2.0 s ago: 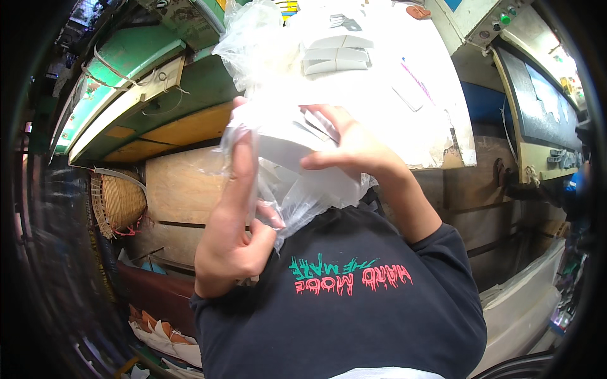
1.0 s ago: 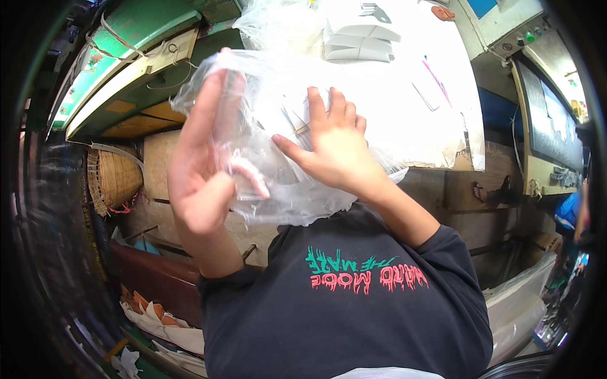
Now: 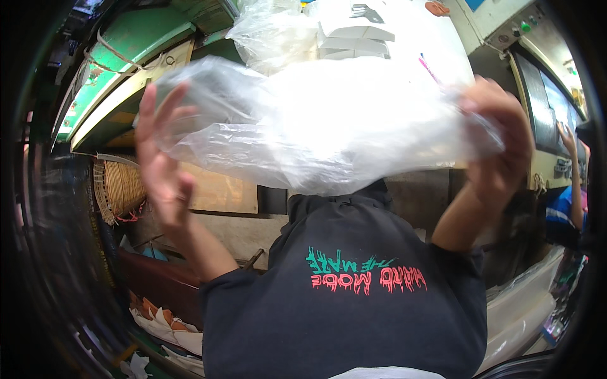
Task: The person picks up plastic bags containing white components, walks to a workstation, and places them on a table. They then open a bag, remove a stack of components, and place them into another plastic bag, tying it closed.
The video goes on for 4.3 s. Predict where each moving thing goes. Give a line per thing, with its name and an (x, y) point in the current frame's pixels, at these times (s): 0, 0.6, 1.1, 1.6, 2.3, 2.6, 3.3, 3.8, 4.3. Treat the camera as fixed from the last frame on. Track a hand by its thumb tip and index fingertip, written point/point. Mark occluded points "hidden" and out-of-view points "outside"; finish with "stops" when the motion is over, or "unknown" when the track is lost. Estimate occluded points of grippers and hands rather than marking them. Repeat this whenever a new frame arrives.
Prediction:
clear plastic bag of white components: (318, 128) (297, 161) (309, 141) (316, 142) (304, 132) (299, 146) (293, 160) (300, 160) (289, 142)
left hand: (200, 172)/(172, 93) (240, 148)/(222, 97) (232, 146)/(243, 85) (304, 204)/(280, 124) (282, 154)/(281, 127) (285, 158)/(299, 120) (272, 169)/(254, 125) (291, 129)/(278, 103) (277, 120)/(262, 114)
right hand: (457, 132)/(464, 107) (300, 155)/(294, 92) (360, 81)/(324, 72) (356, 81)/(334, 70) (315, 113)/(316, 104) (299, 154)/(298, 136) (302, 149)/(288, 143) (291, 151)/(270, 148) (286, 154)/(271, 140)

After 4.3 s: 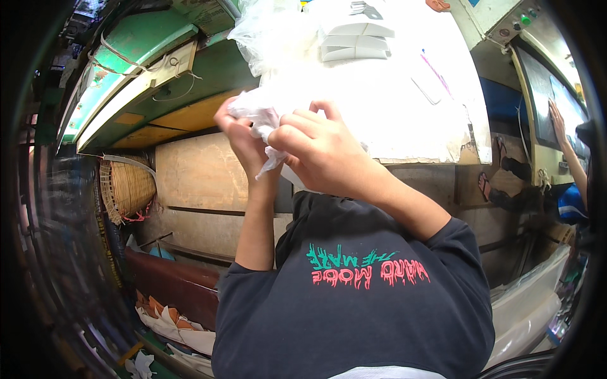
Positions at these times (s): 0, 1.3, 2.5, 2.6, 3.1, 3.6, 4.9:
clear plastic bag of white components: (289, 137) (310, 138) (321, 163) (316, 163) (308, 158) (320, 153) (313, 155)
left hand: (277, 117)/(263, 111) (250, 71)/(252, 74) (312, 181)/(309, 166) (322, 192)/(317, 187) (316, 210)/(271, 122) (316, 161)/(314, 125) (303, 142)/(309, 127)
right hand: (286, 150)/(271, 136) (321, 191)/(352, 207) (333, 174)/(356, 191) (331, 165)/(335, 164) (302, 166)/(296, 149) (318, 144)/(307, 148) (327, 154)/(320, 139)

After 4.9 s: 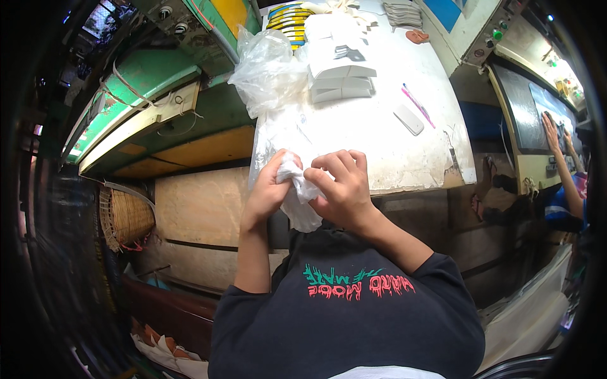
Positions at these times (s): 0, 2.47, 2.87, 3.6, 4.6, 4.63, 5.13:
clear plastic bag of white components: (303, 189) (436, 96) (422, 45) (419, 58) stops
clear plastic bag of cream components: (270, 76) (270, 76) (270, 76) (295, 41) (304, 129) (307, 129) (366, 163)
left hand: (295, 179)/(300, 165) (365, 175)/(351, 160) (372, 185)/(359, 164) (275, 60)/(254, 39) (304, 194)/(278, 177) (313, 196)/(285, 176) (459, 201)/(456, 186)
right hand: (316, 188)/(308, 175) (427, 36)/(448, 60) (466, 21)/(451, 27) (453, 74)/(453, 61) (374, 146)/(357, 142) (372, 144)/(355, 140) (397, 163)/(399, 160)

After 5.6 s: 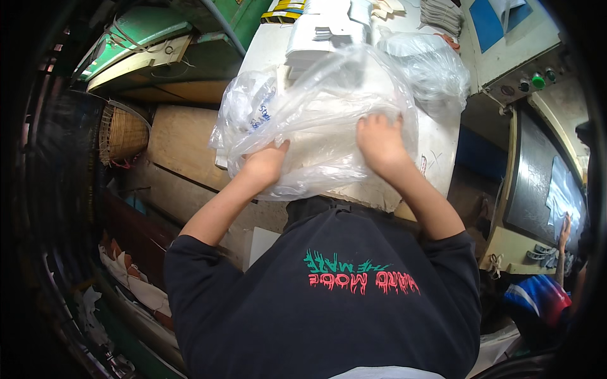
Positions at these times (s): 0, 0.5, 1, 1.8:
clear plastic bag of cream components: (322, 128) (324, 129) (326, 154) (344, 165)
left hand: (274, 165)/(278, 150) (281, 131)/(277, 109) (296, 166)/(295, 142) (320, 135)/(328, 137)
right hand: (368, 142)/(363, 130) (367, 128)/(364, 109) (359, 156)/(353, 145) (341, 173)/(348, 162)

